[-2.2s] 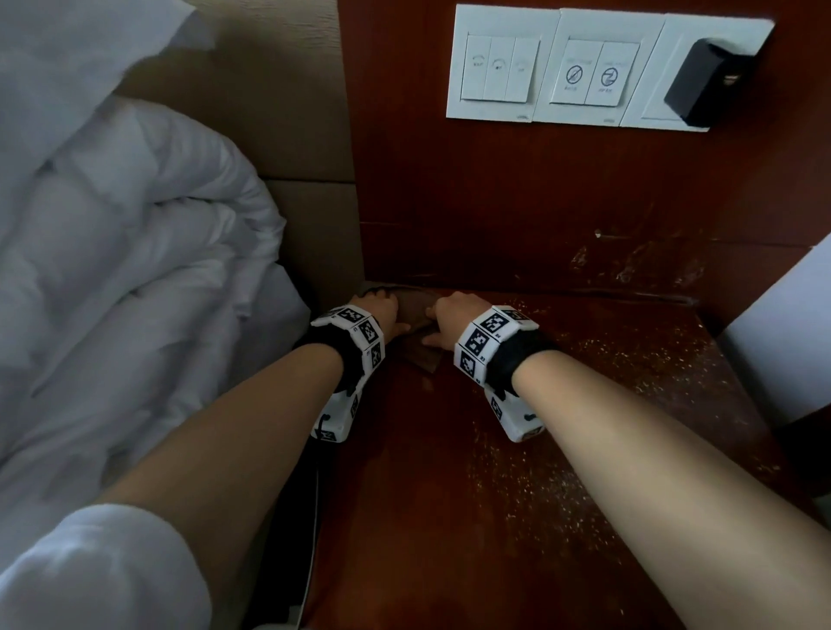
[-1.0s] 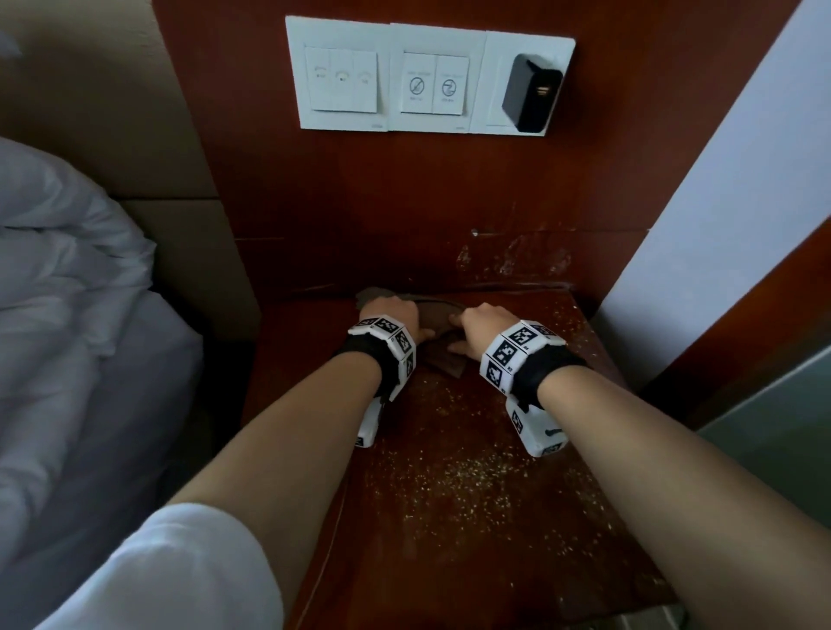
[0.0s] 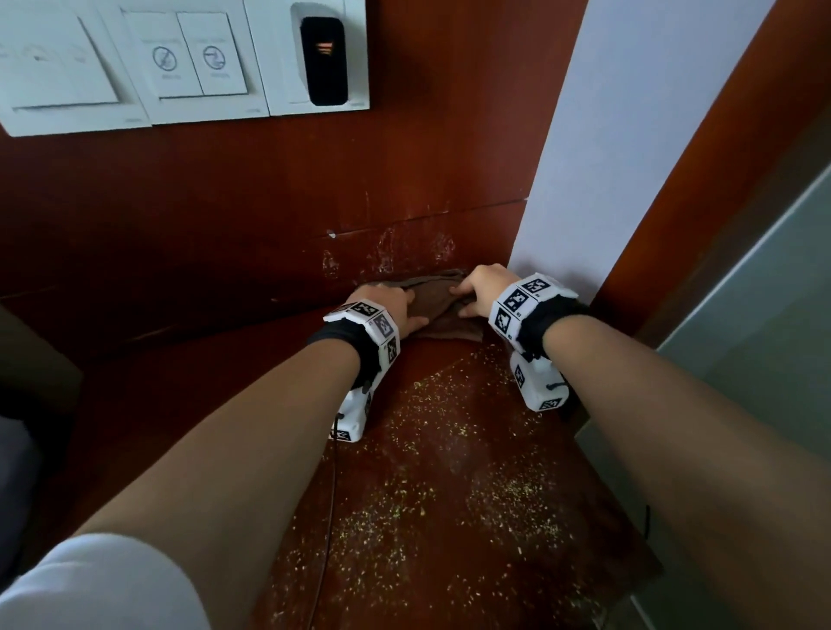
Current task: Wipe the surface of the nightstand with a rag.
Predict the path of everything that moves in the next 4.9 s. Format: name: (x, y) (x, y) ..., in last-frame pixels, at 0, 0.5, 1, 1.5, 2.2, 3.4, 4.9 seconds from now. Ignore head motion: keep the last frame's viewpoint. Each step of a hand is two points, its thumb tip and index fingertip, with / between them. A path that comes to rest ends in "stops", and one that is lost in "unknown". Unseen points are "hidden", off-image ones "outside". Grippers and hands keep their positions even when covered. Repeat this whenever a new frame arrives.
brown rag: (435, 307) (453, 332) (491, 379) (535, 452) (538, 535) (419, 351) (310, 355)
left hand: (428, 313)/(410, 287) (445, 339)/(432, 305) (482, 390)/(471, 348) (527, 468)/(516, 407) (473, 497)/(468, 443) (237, 522)/(234, 432) (185, 545)/(180, 438)
right hand: (460, 313)/(453, 288) (484, 344)/(474, 317) (528, 400)/(515, 368) (578, 477)/(562, 433) (548, 565)/(532, 495) (417, 391)/(408, 356) (312, 394)/(300, 357)

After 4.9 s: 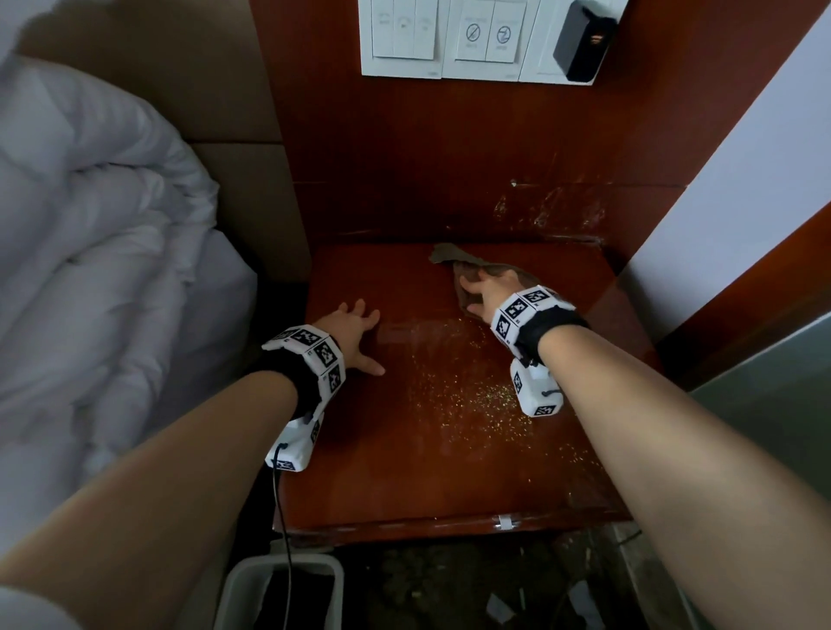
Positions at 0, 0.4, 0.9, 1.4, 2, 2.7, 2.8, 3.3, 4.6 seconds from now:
brown rag: (473, 274) (453, 312) (452, 296) (441, 287) (503, 327) (616, 394) (621, 408) (603, 463) (447, 308)
left hand: (381, 371)/(377, 306) (382, 374)/(375, 307) (383, 374)/(376, 308) (384, 373)/(377, 307) (387, 372)/(376, 310) (388, 386)/(384, 333) (385, 393)/(382, 340) (380, 434)/(377, 372) (380, 399)/(382, 328)
right hand: (470, 302)/(461, 275) (442, 351)/(425, 319) (442, 333)/(430, 299) (422, 324)/(410, 292) (490, 365)/(477, 329) (600, 431)/(593, 386) (602, 445)/(594, 400) (575, 507)/(564, 448) (432, 347)/(422, 310)

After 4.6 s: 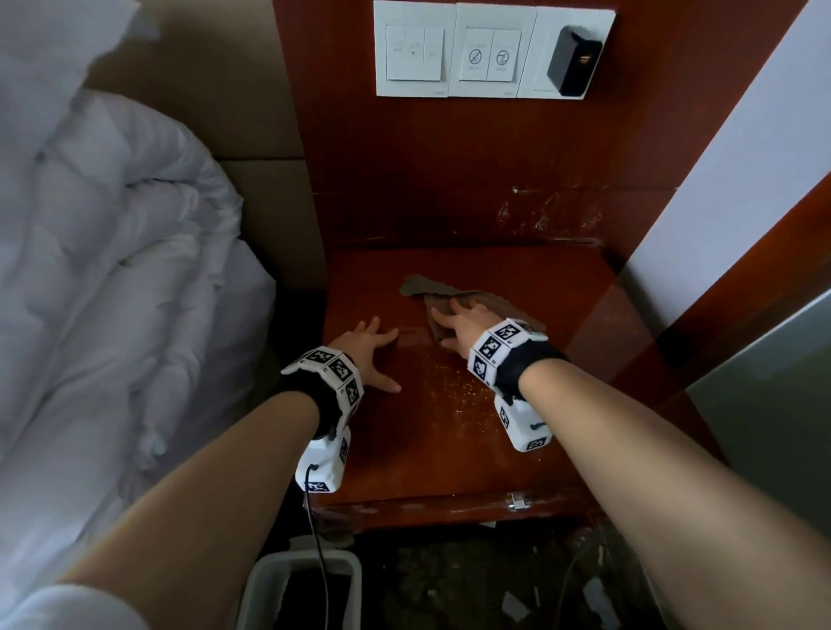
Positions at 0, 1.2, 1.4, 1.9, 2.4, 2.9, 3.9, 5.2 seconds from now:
brown rag: (457, 305) (463, 423) (476, 443) (607, 421) (652, 388) (610, 291) (512, 249) (605, 346)
left hand: (397, 389)/(396, 325) (385, 466)/(362, 402) (389, 473)/(365, 411) (442, 459)/(417, 381) (489, 412)/(467, 338) (491, 373)/(478, 304) (494, 363)/(483, 294) (485, 372)/(477, 302)
right hand: (444, 341)/(433, 308) (452, 475)/(427, 429) (462, 499)/(435, 451) (581, 457)/(567, 413) (629, 425)/(620, 384) (600, 322)/(599, 292) (491, 274)/(482, 255) (580, 382)/(574, 343)

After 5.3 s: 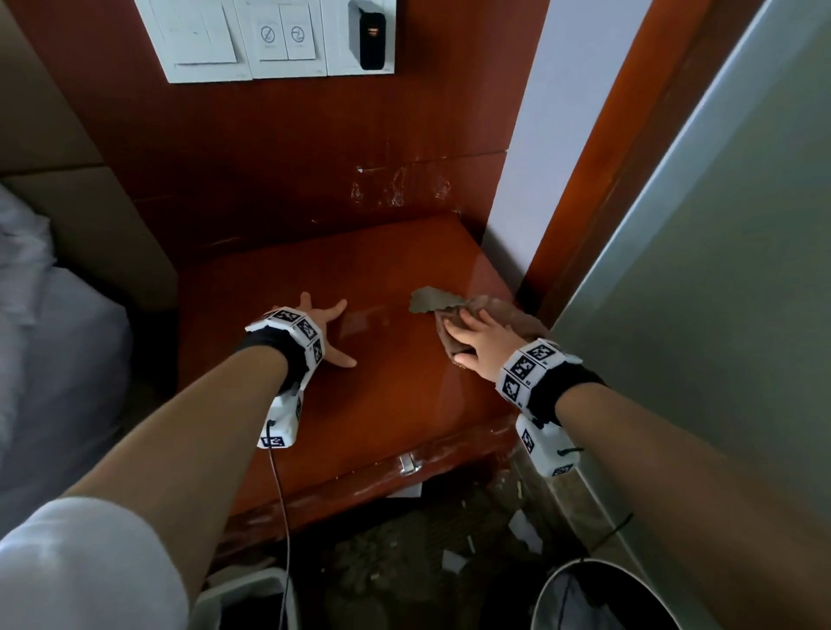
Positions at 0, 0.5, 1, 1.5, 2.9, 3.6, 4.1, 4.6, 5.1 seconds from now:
brown rag: (470, 316) (438, 370) (335, 387) (305, 317) (376, 228) (466, 270) (496, 322) (518, 397) (426, 417)
left hand: (355, 367)/(341, 298) (319, 421)/(303, 356) (248, 462)/(229, 394) (249, 418)/(209, 349) (265, 353)/(206, 308) (269, 342)/(207, 318) (265, 396)/(213, 365) (265, 467)/(220, 426) (245, 509)/(217, 454)
right hand: (453, 355)/(445, 321) (419, 419)/(403, 377) (312, 446)/(292, 404) (289, 364)/(272, 329) (364, 252)/(364, 232) (454, 303)/(452, 272) (486, 351)/(482, 319) (484, 432)/(486, 400) (399, 473)/(399, 435)

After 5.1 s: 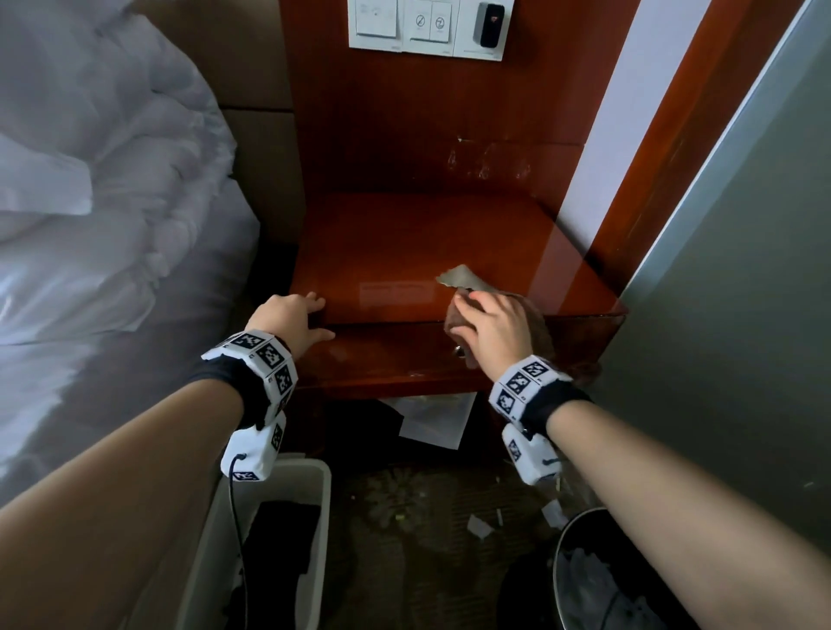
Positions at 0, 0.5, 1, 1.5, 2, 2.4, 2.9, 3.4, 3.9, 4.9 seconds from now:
brown rag: (487, 301) (421, 304) (589, 306) (575, 339) (538, 353) (582, 349) (454, 373) (347, 375) (299, 326) (387, 283)
left hand: (334, 327)/(321, 289) (334, 335)/(325, 288) (358, 333)/(323, 294) (357, 343)/(318, 300) (356, 345)/(319, 302) (359, 345)/(320, 302) (351, 344)/(322, 293) (238, 355)/(238, 322) (210, 337)/(210, 319) (333, 292)/(336, 281)
right hand: (456, 345)/(461, 318) (398, 344)/(397, 313) (573, 320)/(582, 299) (544, 340)/(583, 327) (505, 340)/(552, 329) (552, 337)/(599, 333) (438, 360)/(479, 355) (317, 361)/(373, 360) (354, 294)/(353, 295) (416, 298)/(411, 287)

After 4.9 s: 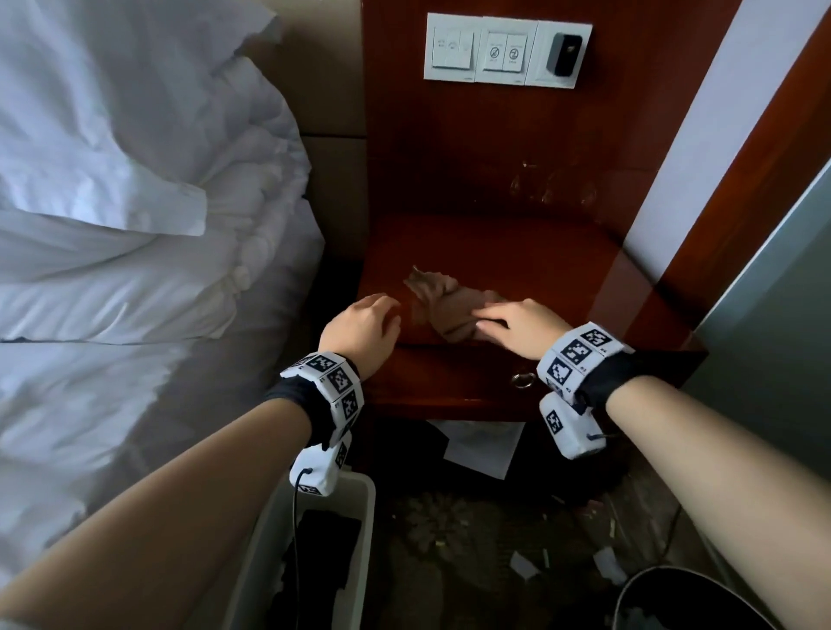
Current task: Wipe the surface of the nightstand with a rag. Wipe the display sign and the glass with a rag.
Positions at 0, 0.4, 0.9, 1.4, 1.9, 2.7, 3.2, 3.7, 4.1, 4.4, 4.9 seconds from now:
brown rag: (452, 307) (477, 297) (502, 334) (502, 334) (489, 311) (478, 294) (480, 56) outside outside outside outside
acrylic display sign with printed notice: outside outside outside outside (122, 247) (385, 245) (398, 102) outside outside outside outside
left hand: (397, 312)/(400, 301) (370, 289)/(374, 277) outside outside outside (358, 215)/(361, 221) (372, 38)/(374, 56) outside outside outside outside
right hand: (477, 322)/(471, 311) (482, 287)/(483, 281) (92, 286)/(104, 297) outside (79, 119)/(79, 123) (473, 299)/(467, 282) (487, 38)/(481, 22) outside outside outside outside

